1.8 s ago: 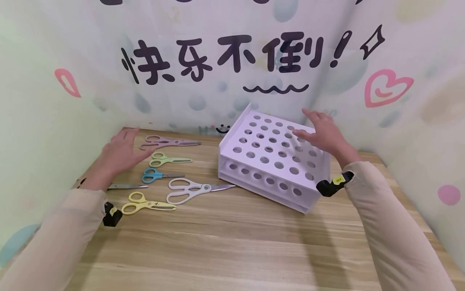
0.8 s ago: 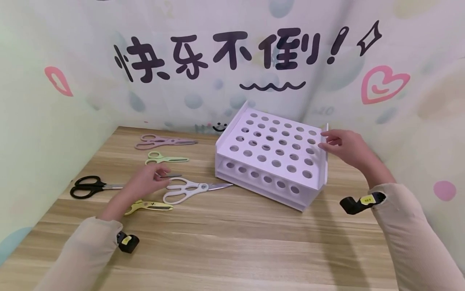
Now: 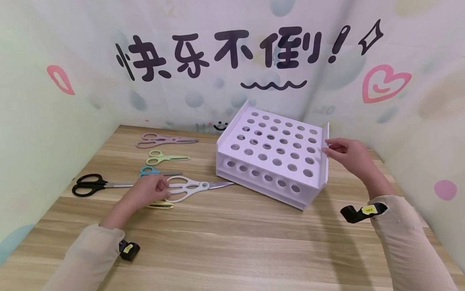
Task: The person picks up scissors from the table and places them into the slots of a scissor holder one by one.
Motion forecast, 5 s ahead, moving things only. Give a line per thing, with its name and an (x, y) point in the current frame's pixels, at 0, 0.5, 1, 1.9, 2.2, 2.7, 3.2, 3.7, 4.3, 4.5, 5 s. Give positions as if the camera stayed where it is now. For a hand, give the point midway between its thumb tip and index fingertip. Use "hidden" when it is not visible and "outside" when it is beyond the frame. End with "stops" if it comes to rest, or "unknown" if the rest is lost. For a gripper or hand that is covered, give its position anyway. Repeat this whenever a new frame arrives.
white scissors: (196, 187) (196, 186) (196, 187) (197, 187) (197, 186) (197, 183) (196, 177) (197, 170) (200, 170) (201, 171) (204, 154)
left hand: (169, 190) (170, 195) (169, 203) (172, 200) (174, 197) (173, 190) (170, 177) (171, 164) (174, 150) (177, 145) (181, 121)

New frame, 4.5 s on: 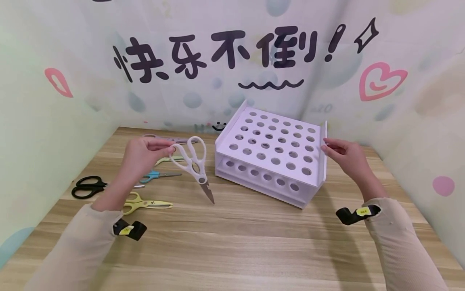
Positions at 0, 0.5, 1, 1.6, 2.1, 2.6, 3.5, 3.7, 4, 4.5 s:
white scissors: (199, 171) (202, 154) (215, 130) (232, 105) (236, 102) (238, 116) (242, 130) stops
left hand: (175, 146) (178, 121) (192, 90) (211, 65) (219, 65) (227, 81) (237, 99) stops

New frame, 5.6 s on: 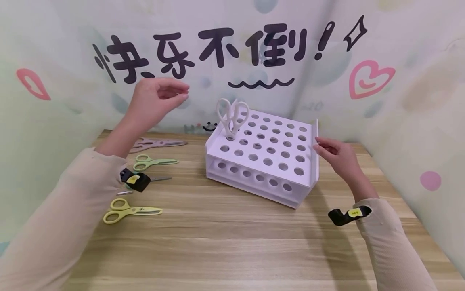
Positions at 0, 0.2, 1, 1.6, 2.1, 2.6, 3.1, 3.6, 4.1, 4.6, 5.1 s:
yellow scissors: (131, 210) (131, 210) (131, 210) (131, 210) (131, 210) (132, 210) (131, 210) (131, 210) (129, 208) (130, 201) (133, 195)
left hand: (188, 93) (181, 96) (138, 142) (112, 188) (107, 213) (110, 217) (114, 217) (114, 218) (111, 214) (111, 200) (115, 190)

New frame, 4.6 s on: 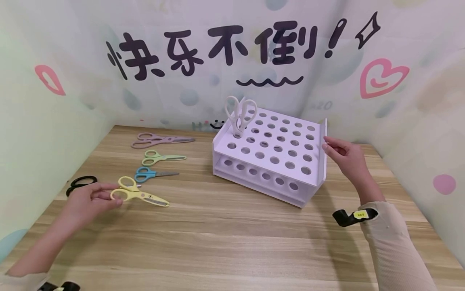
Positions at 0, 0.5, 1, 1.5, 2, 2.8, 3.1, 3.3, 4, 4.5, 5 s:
yellow scissors: (139, 194) (143, 189) (145, 180) (167, 164) (193, 149) (226, 127) (236, 122) (243, 121) (260, 122) (266, 135) (267, 141)
left hand: (121, 193) (125, 184) (131, 173) (154, 156) (182, 139) (215, 114) (226, 108) (234, 106) (254, 109) (264, 121) (264, 131)

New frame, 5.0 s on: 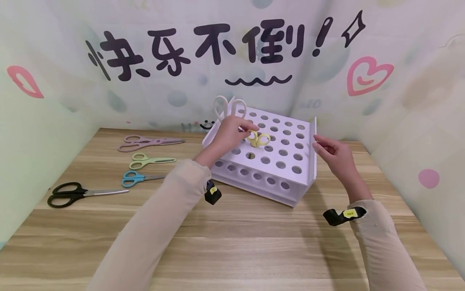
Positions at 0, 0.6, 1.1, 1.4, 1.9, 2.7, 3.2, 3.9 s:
left hand: (254, 131) (252, 132) (249, 132) (243, 132) (216, 128) (148, 151) (129, 170) (130, 184)

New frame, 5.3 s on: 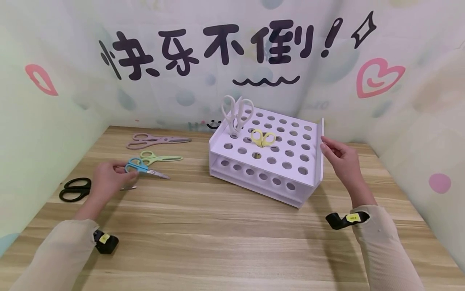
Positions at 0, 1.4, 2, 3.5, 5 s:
blue scissors: (144, 169) (173, 146) (222, 128) (291, 138) (292, 148)
left hand: (133, 169) (161, 136) (211, 115) (286, 126) (288, 138)

